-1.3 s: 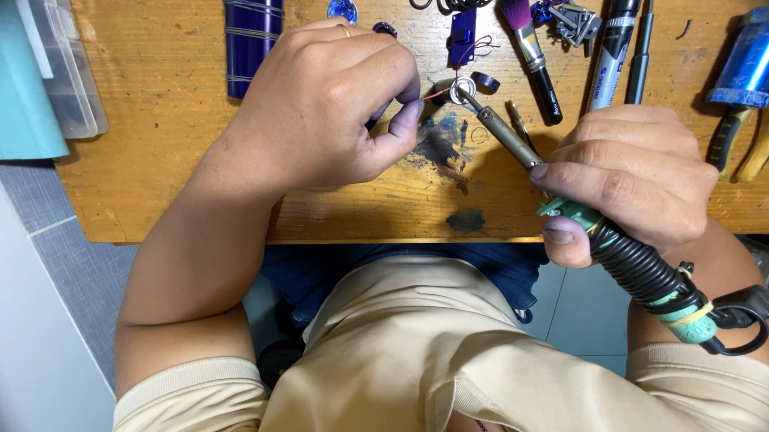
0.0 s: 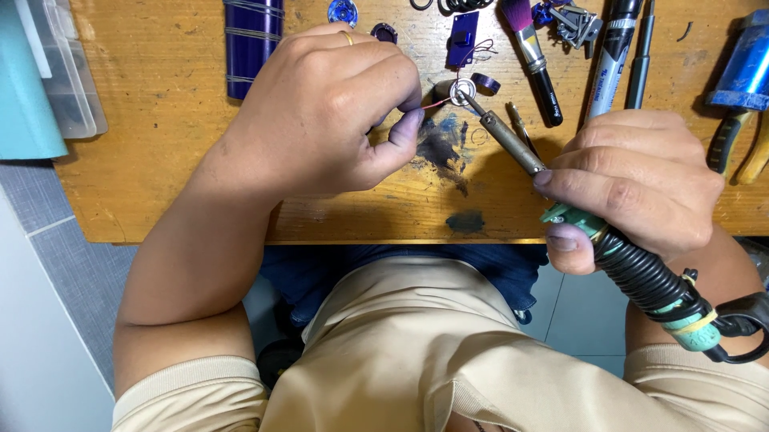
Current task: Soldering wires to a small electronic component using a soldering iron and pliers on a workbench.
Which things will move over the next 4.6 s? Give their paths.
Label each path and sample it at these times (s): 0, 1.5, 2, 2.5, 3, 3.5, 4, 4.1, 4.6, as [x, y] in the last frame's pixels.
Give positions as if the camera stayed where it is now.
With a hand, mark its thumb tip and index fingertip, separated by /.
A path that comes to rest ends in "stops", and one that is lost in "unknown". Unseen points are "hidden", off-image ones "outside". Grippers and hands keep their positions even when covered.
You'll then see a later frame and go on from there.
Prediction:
soldering iron with green handle and wrapped cord: [589, 228] [590, 231] [589, 229] [593, 231] [590, 231] [593, 231] [607, 231] [667, 203] [508, 222]
short red wire: [435, 104] [436, 106] [436, 105] [436, 105] [436, 105] [437, 105] [436, 109] [433, 109] [506, 372]
left hand: [411, 103]/[396, 106] [411, 103]/[393, 108] [410, 103]/[394, 107] [413, 101]/[399, 107] [414, 102]/[397, 107] [415, 100]/[398, 106] [414, 105]/[401, 109] [416, 105]/[406, 115] [490, 357]/[488, 343]
right hand: [551, 223]/[530, 186] [550, 227]/[529, 189] [551, 227]/[532, 188] [554, 229]/[534, 191] [551, 228]/[532, 189] [555, 228]/[533, 190] [584, 229]/[561, 189] [640, 198]/[662, 151] [518, 171]/[508, 126]

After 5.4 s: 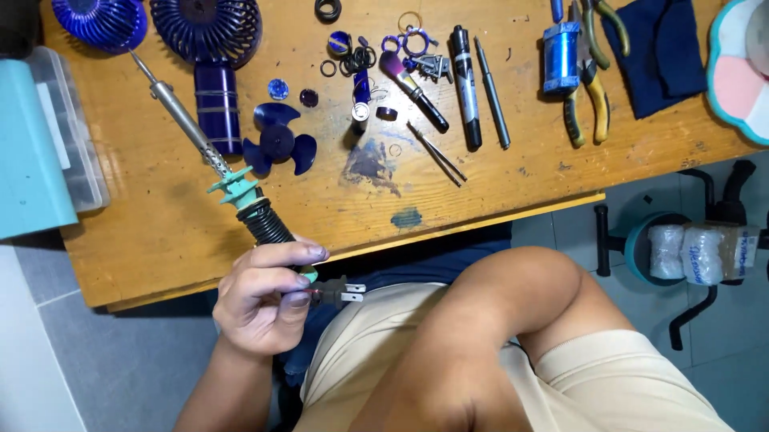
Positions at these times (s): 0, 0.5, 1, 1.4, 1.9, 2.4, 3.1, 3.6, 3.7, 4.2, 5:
soldering iron with green handle and wrapped cord: [240, 192] [269, 181] [238, 141] [221, 141] [257, 141] [270, 142] [303, 144] [315, 126] [314, 127] [325, 120] [331, 114]
black marker with white label: [466, 86] [466, 86] [467, 85] [506, 67] [483, 57] [459, 74] [442, 53] [437, 72] [435, 75] [433, 80] [431, 85]
small black marker cap: [473, 137] [473, 137] [483, 134] [491, 132] [454, 129] [416, 126] hidden hidden hidden hidden hidden
left hand: [304, 295]/[301, 286] [321, 280]/[320, 272] [308, 214]/[307, 216] [298, 208]/[298, 207] [324, 212]/[324, 213] [335, 215]/[330, 209] [375, 208]/[372, 197] [390, 190]/[387, 182] [391, 191]/[388, 183] [396, 189]/[394, 184] [394, 187]/[397, 180]
right hand: [454, 421]/[421, 421] [432, 419]/[390, 422] [470, 131]/[478, 99] [498, 117]/[497, 73] [468, 79]/[455, 65] [450, 87]/[445, 72] [431, 65]/[439, 47] [423, 90]/[436, 66] [422, 94]/[433, 69] [413, 98]/[428, 75] [411, 103]/[425, 79]

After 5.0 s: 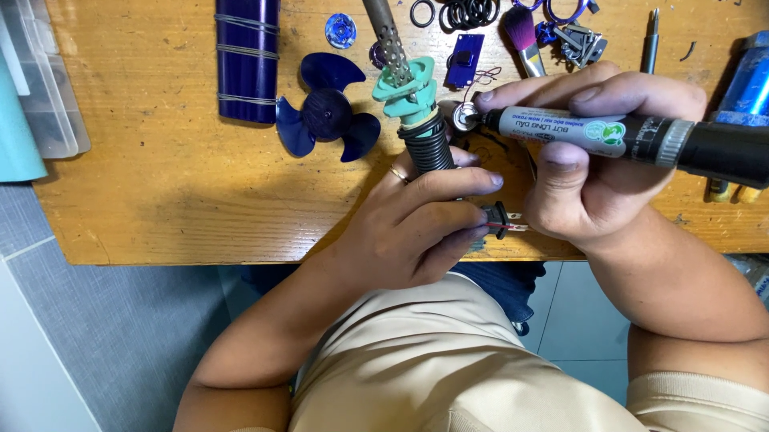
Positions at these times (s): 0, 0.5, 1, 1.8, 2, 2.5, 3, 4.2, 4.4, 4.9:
black marker with white label: [613, 134] [607, 135] [622, 131] [599, 146] [598, 145] [602, 142] [608, 137] [596, 142] [612, 134] [607, 136]
right hand: [558, 146]/[593, 105] [554, 148]/[590, 107] [576, 141]/[608, 105] [549, 151]/[589, 116] [549, 150]/[588, 115] [558, 147]/[594, 111] [560, 148]/[599, 106] [548, 147]/[587, 114] [560, 140]/[596, 105] [558, 145]/[594, 106]

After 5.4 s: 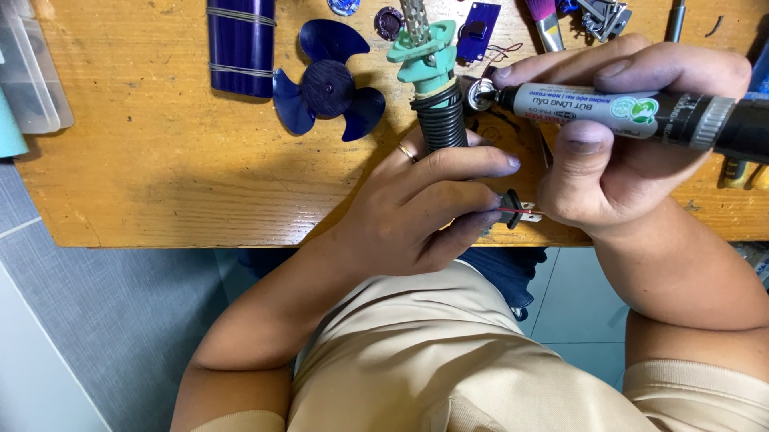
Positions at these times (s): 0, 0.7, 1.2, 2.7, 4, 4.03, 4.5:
soldering iron with green handle and wrapped cord: [427, 60] [424, 61] [365, 69] [267, 128] [154, 183] [155, 182] [244, 194]
short red wire: [513, 210] [512, 209] [474, 211] [388, 236] [188, 262] [188, 257] [258, 261]
black marker with white label: [637, 113] [665, 107] outside [534, 112] [531, 420] [520, 423] outside
small black marker cap: hidden hidden [485, 119] [477, 121] [374, 344] [378, 345] [415, 391]
left hand: [490, 214]/[492, 201] [492, 215]/[492, 201] [457, 214]/[455, 204] [370, 254]/[370, 232] [215, 298]/[253, 260] [207, 293]/[249, 255] [281, 295]/[307, 276]
right hand: [582, 124]/[623, 81] [619, 117]/[656, 74] outside [495, 121]/[514, 110] [533, 409]/[513, 320] [526, 413]/[502, 328] [511, 430]/[480, 348]

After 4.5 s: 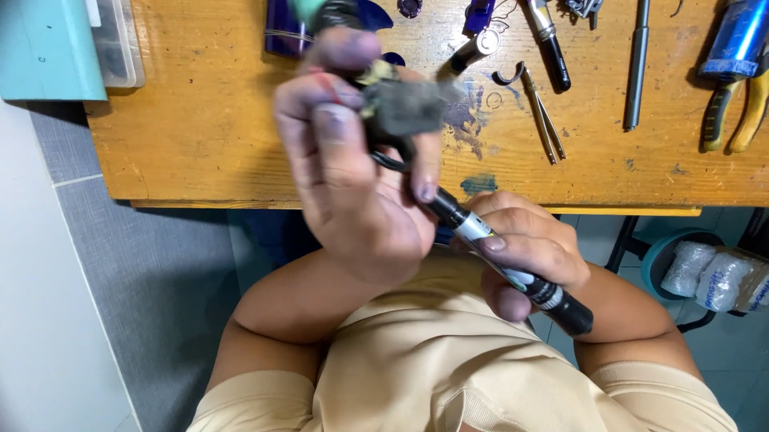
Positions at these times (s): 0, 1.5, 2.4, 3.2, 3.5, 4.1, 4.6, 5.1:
soldering iron with green handle and wrapped cord: [324, 18] outside outside [499, 34] outside [713, 72] [714, 83] [702, 97]
short red wire: [326, 86] hidden [386, 170] [546, 250] [513, 163] [468, 42] [462, 36] [460, 21]
black marker with white label: [507, 258] [667, 6] outside stops
small black marker cap: [441, 204] [619, 85] [590, 59] stops
left hand: [340, 118]/[358, 111] [342, 164]/[342, 160] [368, 170]/[368, 163] [510, 243]/[518, 230] [509, 135]/[528, 136] [450, 48]/[444, 47] [442, 43]/[431, 50] [436, 23]/[434, 22]
right hand: [522, 312]/[491, 248] [686, 44]/outside outside/[418, 397] [517, 75]/[495, 61] outside [765, 100]/[700, 34] [730, 110]/[699, 55] [738, 143]/[688, 69]

